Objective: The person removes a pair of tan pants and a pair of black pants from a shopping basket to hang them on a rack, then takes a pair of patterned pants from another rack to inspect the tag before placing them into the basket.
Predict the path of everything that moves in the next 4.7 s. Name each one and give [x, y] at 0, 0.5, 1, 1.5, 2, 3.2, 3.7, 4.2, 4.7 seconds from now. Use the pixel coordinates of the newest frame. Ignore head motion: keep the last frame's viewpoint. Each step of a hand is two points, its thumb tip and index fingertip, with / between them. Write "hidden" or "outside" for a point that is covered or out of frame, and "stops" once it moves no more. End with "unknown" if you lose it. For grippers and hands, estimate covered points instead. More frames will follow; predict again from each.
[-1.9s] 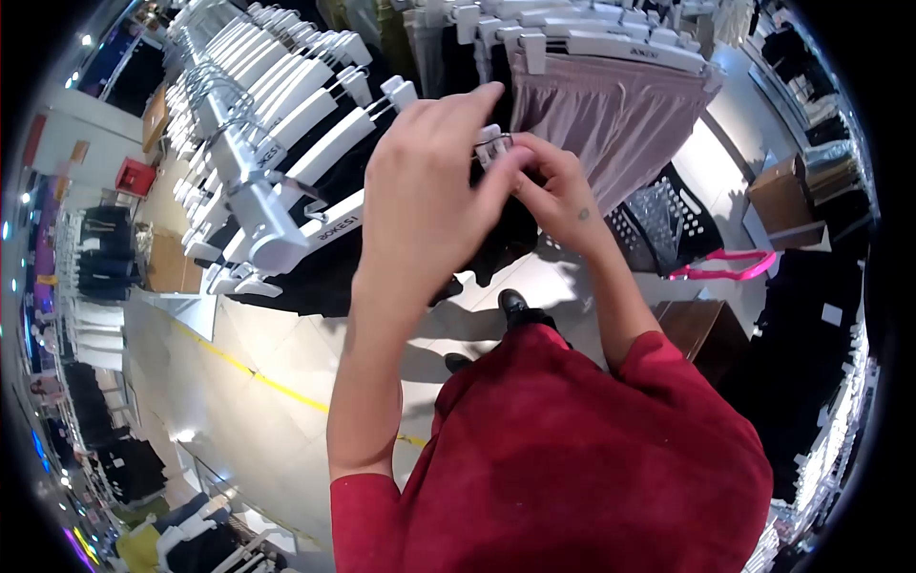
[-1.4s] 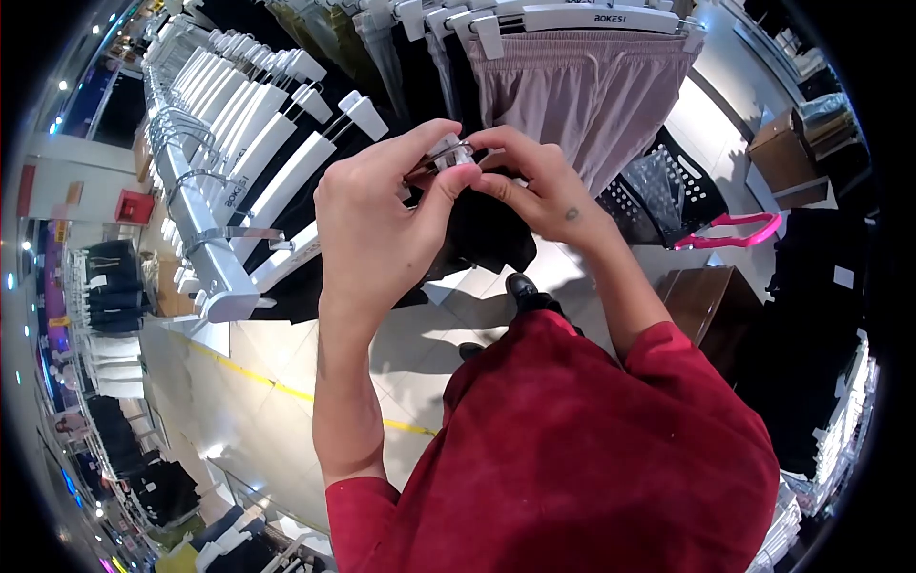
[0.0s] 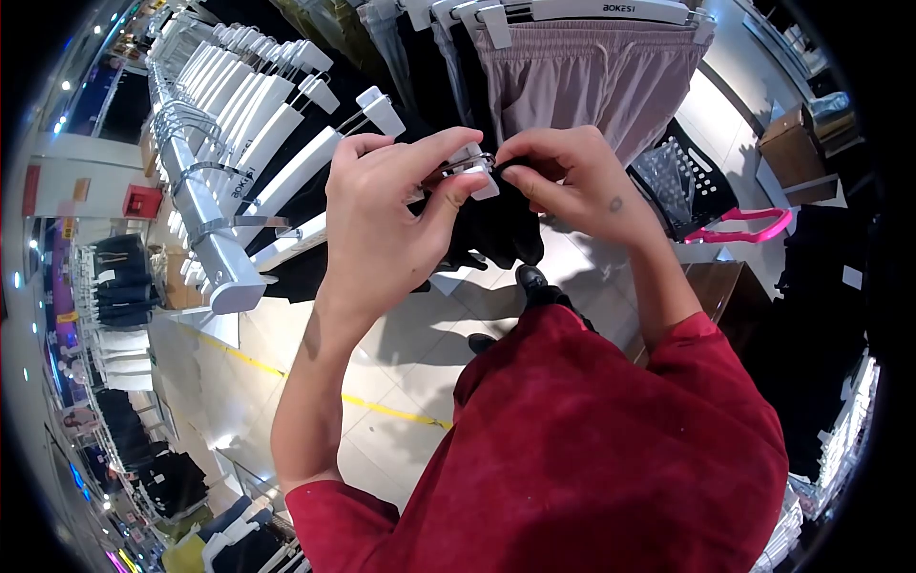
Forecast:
black shopping basket with pink handle: [680, 183] [680, 183] [680, 183] [680, 183] [690, 182] [713, 201] [675, 278] [613, 357] [555, 382]
black pants: [490, 226] [489, 225] [402, 248] stops
left hand: [481, 181]/[477, 146] [470, 171]/[469, 127] [497, 313]/[485, 194] outside/[310, 469] [833, 318]/[787, 185] unknown
right hand: [513, 175]/[504, 163] [506, 174]/[505, 160] [536, 220]/[532, 175] [644, 317]/[646, 280] [776, 250]/[767, 231] [722, 250]/[723, 248] [678, 323]/[683, 319] [627, 408]/[636, 402] [538, 350]/[547, 358]

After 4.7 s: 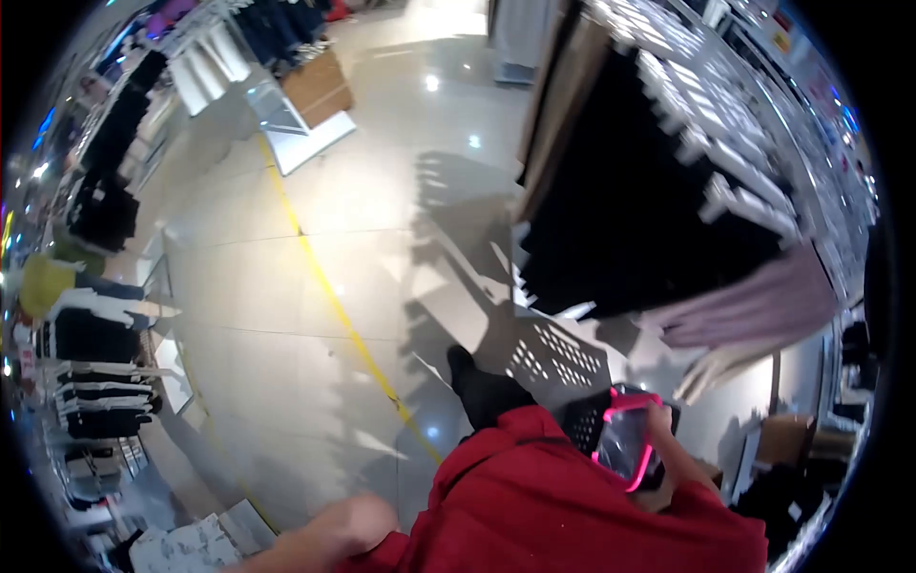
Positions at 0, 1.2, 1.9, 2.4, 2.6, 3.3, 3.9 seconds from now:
black shopping basket with pink handle: [618, 434] [387, 225] [408, 44] [415, 34] [410, 31] [431, 51] outside
left hand: outside [243, 219]/[247, 221] outside outside outside outside outside
right hand: [648, 396]/[645, 407] [486, 347]/[483, 355] [437, 182]/[445, 193] [419, 137]/[425, 151] [409, 123]/[410, 136] [410, 120]/[406, 119] [460, 36]/[460, 36]

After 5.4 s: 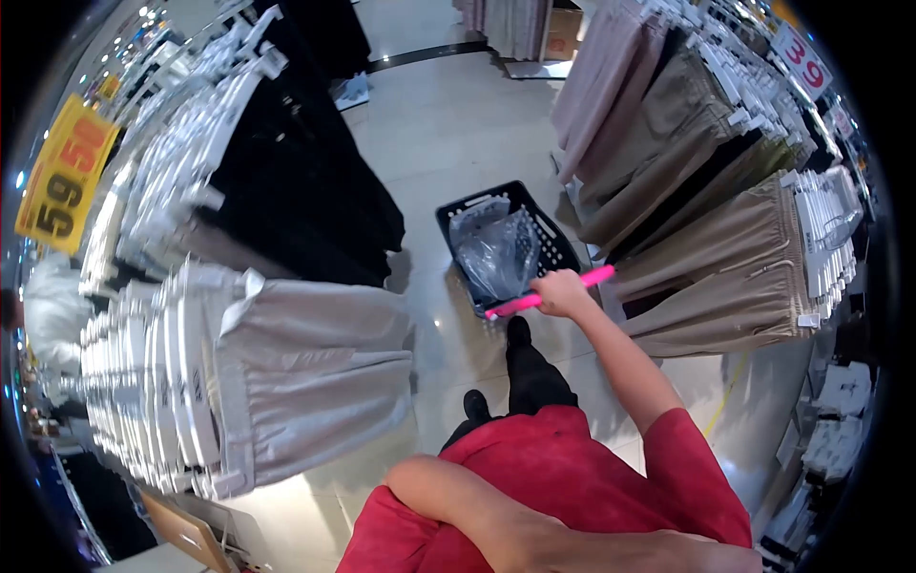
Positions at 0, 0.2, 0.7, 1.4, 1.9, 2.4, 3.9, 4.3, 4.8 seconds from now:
black shopping basket with pink handle: [504, 249] [495, 213] [484, 158] [477, 99] [467, 70] [445, 45] [431, 20] [427, 17] [423, 14]
left hand: outside [784, 234]/[816, 345] [640, 123]/[642, 120] outside/[553, 2] outside [444, 3]/outside outside outside outside
right hand: [540, 304]/[544, 296] [513, 248]/[518, 242] [475, 148]/[474, 147] [459, 59]/[461, 60] [459, 27]/[461, 27] [445, 10]/[447, 10] outside outside outside

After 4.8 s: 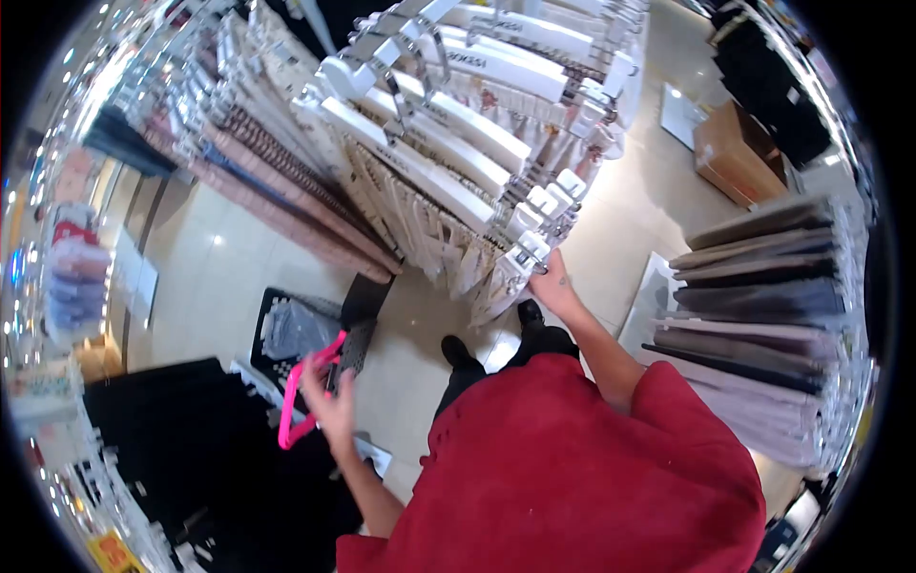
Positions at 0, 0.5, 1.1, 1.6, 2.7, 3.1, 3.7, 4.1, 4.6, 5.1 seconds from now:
cream patterned pants: [426, 236] [411, 253] [467, 207] [474, 198] [458, 213] [442, 232] [420, 243] [412, 248] [351, 265] [340, 310]
white clip hanger: [412, 165] [412, 165] [414, 150] [412, 157] [327, 212] [402, 189] [361, 138] [378, 157] [381, 129] [405, 128]
left hand: [354, 375]/[317, 354] [541, 268]/[524, 252] [457, 272]/[445, 260] [298, 213]/[307, 205] [274, 246]/[289, 241] [281, 274]/[298, 264] [256, 287]/[276, 268] [245, 269]/[259, 266] [236, 302]/[254, 294] [181, 399]/[192, 363]
right hand: [521, 259]/[519, 249] [619, 260]/[620, 224] [569, 157]/[558, 124] [575, 172]/[560, 143] [239, 241]/[274, 200] [272, 256]/[269, 195] [478, 219]/[493, 185] [510, 214]/[519, 200] [495, 205]/[504, 178] [416, 352]/[390, 302]

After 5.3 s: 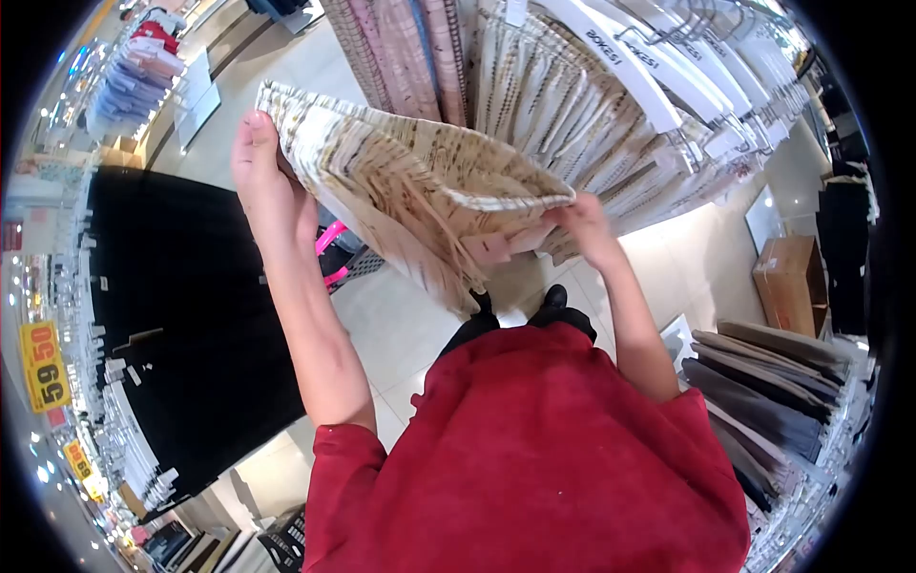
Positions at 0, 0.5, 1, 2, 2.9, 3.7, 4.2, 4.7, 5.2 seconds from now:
cream patterned pants: [415, 193] [439, 245] [500, 256] [508, 301] [479, 358] [473, 387] [460, 383] stops
left hand: [252, 114]/[283, 108] [285, 176]/[300, 178] [346, 249]/[346, 243] [475, 312]/[474, 288] [460, 304]/[432, 295] [473, 351]/[462, 332] [469, 332]/[456, 319] [465, 327]/[467, 326] [415, 304]/[464, 313]
right hand: [552, 214]/[540, 200] [560, 249]/[547, 219] [603, 239]/[589, 233] [550, 245]/[521, 233] [490, 414]/[469, 413] [510, 399]/[500, 339] [496, 395]/[487, 331] [496, 363]/[489, 333] [486, 352]/[488, 327]

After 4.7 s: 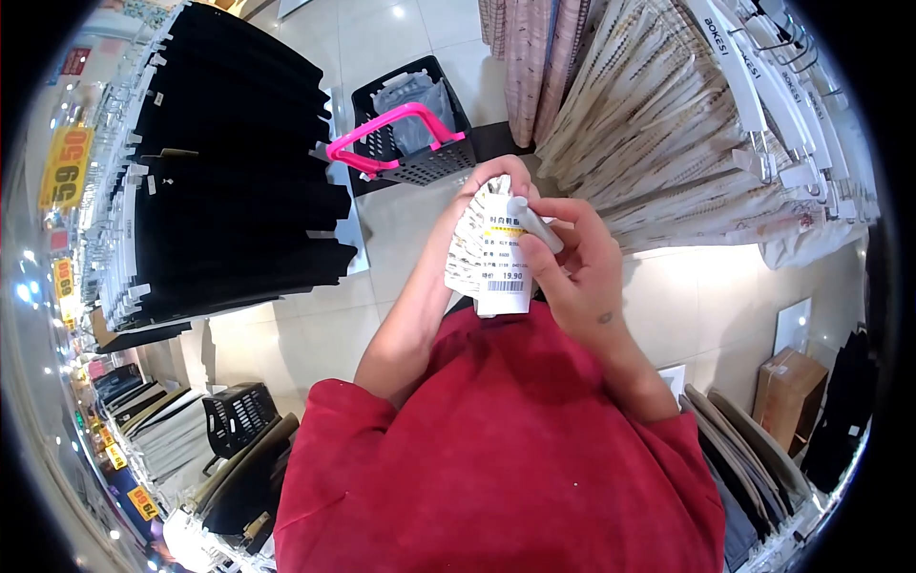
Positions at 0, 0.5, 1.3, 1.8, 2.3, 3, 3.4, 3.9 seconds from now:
cream patterned pants: [479, 246] [478, 251] [482, 248] [490, 239] [503, 234] [511, 229] [502, 223] [534, 193]
left hand: [509, 194]/[511, 195] [468, 155]/[512, 185] [485, 208]/[520, 198] [485, 192]/[516, 180] [500, 185]/[520, 177] [502, 187]/[533, 176] [499, 165]/[520, 158] [509, 122]/[510, 124]
right hand: [526, 241]/[531, 209] [519, 231]/[531, 205] [541, 217]/[546, 194] [589, 451]/[545, 457] [642, 568]/[646, 562] outside [516, 491]/[492, 466] [533, 243]/[565, 191]

